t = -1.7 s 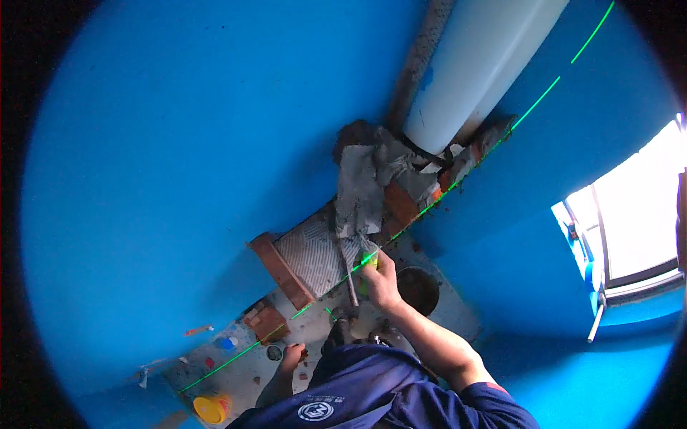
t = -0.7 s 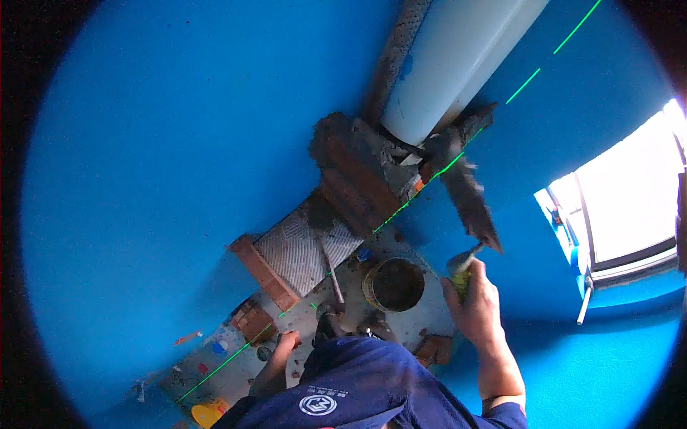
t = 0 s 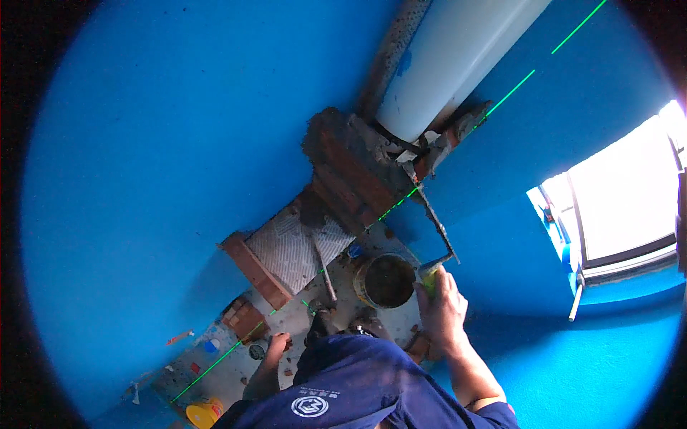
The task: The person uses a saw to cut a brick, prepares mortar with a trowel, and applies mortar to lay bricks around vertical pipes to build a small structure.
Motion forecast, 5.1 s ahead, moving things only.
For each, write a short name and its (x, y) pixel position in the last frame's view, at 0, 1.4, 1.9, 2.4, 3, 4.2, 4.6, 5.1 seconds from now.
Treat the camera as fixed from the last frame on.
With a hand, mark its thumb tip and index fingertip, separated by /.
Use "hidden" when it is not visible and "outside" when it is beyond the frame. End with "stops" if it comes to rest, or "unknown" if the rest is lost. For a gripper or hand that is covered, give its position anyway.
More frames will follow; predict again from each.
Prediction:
trowel with green handle: (438, 228) (427, 271) (386, 264) (401, 305) (386, 286) stops
full red brick: hidden hidden hidden hidden (429, 354) (402, 356) (398, 352) (389, 322)
left hand: (288, 333)/(290, 337) (286, 331)/(286, 336) (285, 325)/(285, 328) (286, 337)/(289, 334) (271, 339)/(271, 341) (349, 341)/(350, 341) (356, 341)/(356, 343) (369, 336)/(372, 319)
right hand: (420, 288)/(437, 267) (431, 325)/(428, 318) (413, 320)/(403, 311) (413, 317)/(408, 328) (389, 352)/(389, 354) (403, 348)/(399, 361) (402, 353)/(399, 354) (369, 326)/(363, 331)

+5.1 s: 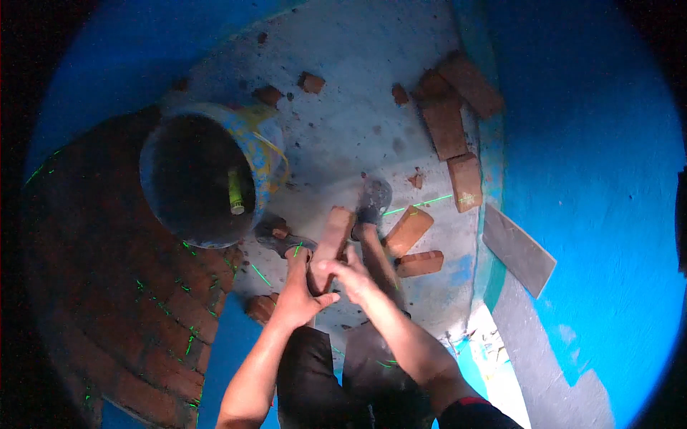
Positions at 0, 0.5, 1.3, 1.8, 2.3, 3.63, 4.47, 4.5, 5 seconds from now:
trowel with green handle: (234, 188) (234, 188) (234, 188) (234, 188) (234, 188) hidden (240, 136) (236, 137) (240, 229)
full red brick: (331, 245) (317, 240) (306, 168) (307, 175) (307, 175) hidden hidden hidden hidden
red brick: (444, 128) (444, 128) (437, 120) (397, 155) stops
short cut red brick: (433, 87) (433, 87) (433, 87) (433, 87) (428, 96) (293, 347) (273, 346) (273, 345) (214, 302)
left hand: (336, 301)/(309, 252) (315, 270)/(304, 250) (313, 200)/(288, 187) (316, 228)/(301, 211) (361, 264)/(348, 253) (278, 364)/(290, 334) (261, 363)/(270, 332) (261, 362)/(270, 332) (209, 344)/(190, 307)
right hand: (323, 263)/(336, 243) (340, 248)/(356, 234) (424, 137)/(454, 111) (401, 144)/(435, 119) (423, 115)/(448, 87) (252, 171)/(253, 169) (240, 179)/(256, 168) (239, 186)/(255, 174) (260, 300)/(281, 279)

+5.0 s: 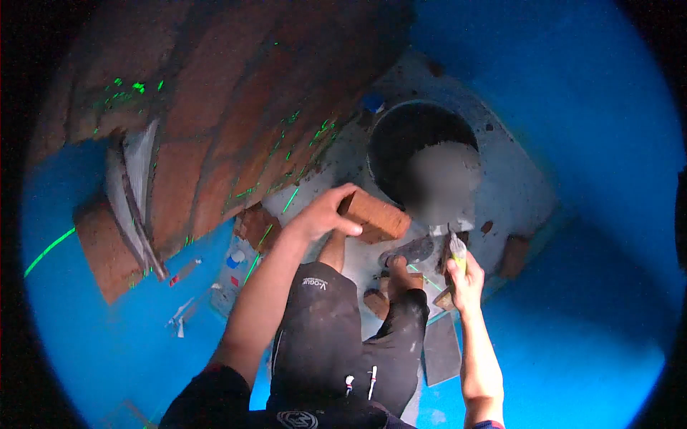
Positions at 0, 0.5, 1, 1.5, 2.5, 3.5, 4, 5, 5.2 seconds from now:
trowel with green handle: (451, 220) (488, 233) (518, 223) (472, 234) (439, 192) (426, 193) (420, 193) stops
short cut red brick: (375, 217) (427, 209) (445, 176) (451, 173) (408, 136) hidden hidden hidden hidden
left hand: (358, 236)/(367, 201) (405, 215)/(430, 181) (419, 177)/(433, 142) (434, 171)/(430, 133) (383, 176)/(374, 116) unknown
right hand: (450, 260)/(453, 260) (463, 281)/(475, 264) (473, 274)/(491, 260) (432, 313)/(432, 303) (442, 201)/(458, 189) unknown

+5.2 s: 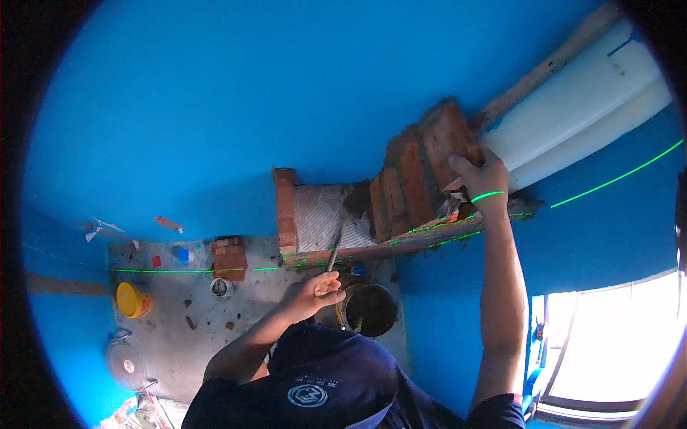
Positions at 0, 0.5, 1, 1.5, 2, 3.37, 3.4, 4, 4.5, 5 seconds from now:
cleaver-shaped metal brick trowel: (349, 213) (349, 213) (349, 213) (349, 213) (349, 213) (372, 200) (372, 196) (405, 182) (406, 167) (407, 155)
left hand: (340, 295)/(338, 275) (337, 292)/(333, 272) (341, 285)/(338, 267) (343, 283)/(338, 268) (332, 288)/(322, 277) (328, 282)/(329, 267) (330, 282)/(331, 267) (326, 271)/(327, 257) (321, 272)/(321, 257) (317, 272)/(318, 259)
right hand: (457, 160)/(462, 155) (458, 158)/(468, 152) (454, 158)/(469, 150) (451, 158)/(462, 151) (461, 157)/(485, 153) (384, 288)/(380, 292) (390, 289)/(386, 293) (443, 252)/(435, 261) (433, 228)/(430, 240) (428, 218)/(432, 240)

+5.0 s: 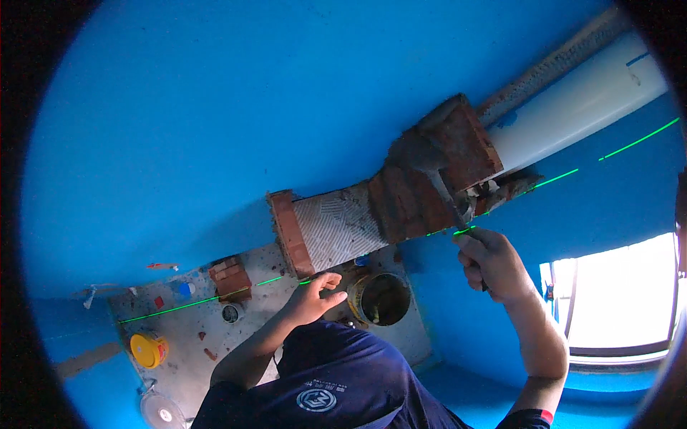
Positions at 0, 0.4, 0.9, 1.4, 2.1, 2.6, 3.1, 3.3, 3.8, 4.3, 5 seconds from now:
cleaver-shaped metal brick trowel: (429, 168) (440, 163) (461, 156) (540, 161) (550, 312) (483, 346) (436, 365) (420, 377) (391, 377) (439, 364) (482, 352)
full red brick: hidden hidden hidden hidden hidden (345, 320) (345, 320) (348, 317) (346, 333) (410, 328) (436, 342)
left hand: (344, 296)/(340, 280) (344, 296)/(340, 278) (347, 296)/(342, 279) (346, 293)/(341, 276) (394, 274)/(387, 274) (380, 323)/(378, 317) (331, 326)/(330, 322) (337, 326)/(335, 318) (344, 332)/(347, 325) (423, 326)/(421, 322) (469, 343)/(462, 337)
right hand: (464, 237)/(469, 257) (472, 238)/(464, 247) (499, 236)/(487, 237) (537, 271)/(520, 263) (480, 371)/(480, 362) (425, 380)/(427, 386) (397, 380)/(398, 384) (381, 380)/(379, 386) (363, 385)/(361, 386) (405, 389)/(406, 390) (459, 375)/(461, 377)

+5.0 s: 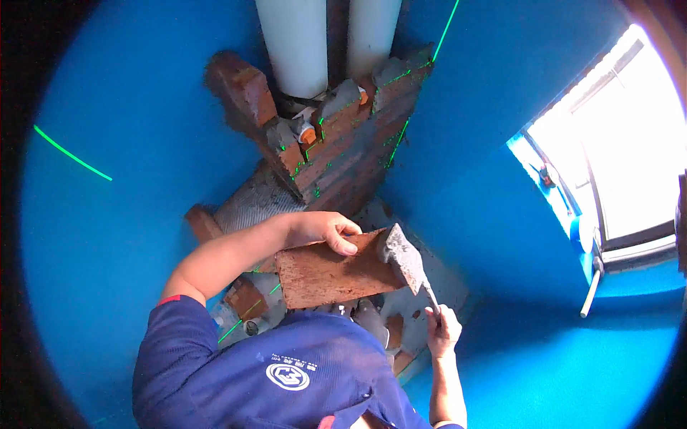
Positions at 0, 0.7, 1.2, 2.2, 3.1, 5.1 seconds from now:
cleaver-shaped metal brick trowel: (413, 268) (452, 243) (405, 277) (376, 268) (424, 255) (398, 228)
full red brick: (338, 270) (342, 289) (322, 284) (332, 263) (358, 266) (318, 274)
left hand: (353, 257)/(363, 254) (343, 277)/(349, 258) (318, 285)/(316, 264) (320, 278)/(320, 271) (356, 255)/(366, 239) (308, 250)/(332, 239)
right hand: (431, 310)/(435, 313) (453, 290)/(451, 291) (409, 307)/(410, 320) (370, 271)/(372, 278) (424, 293)/(427, 290) (453, 264)/(461, 280)

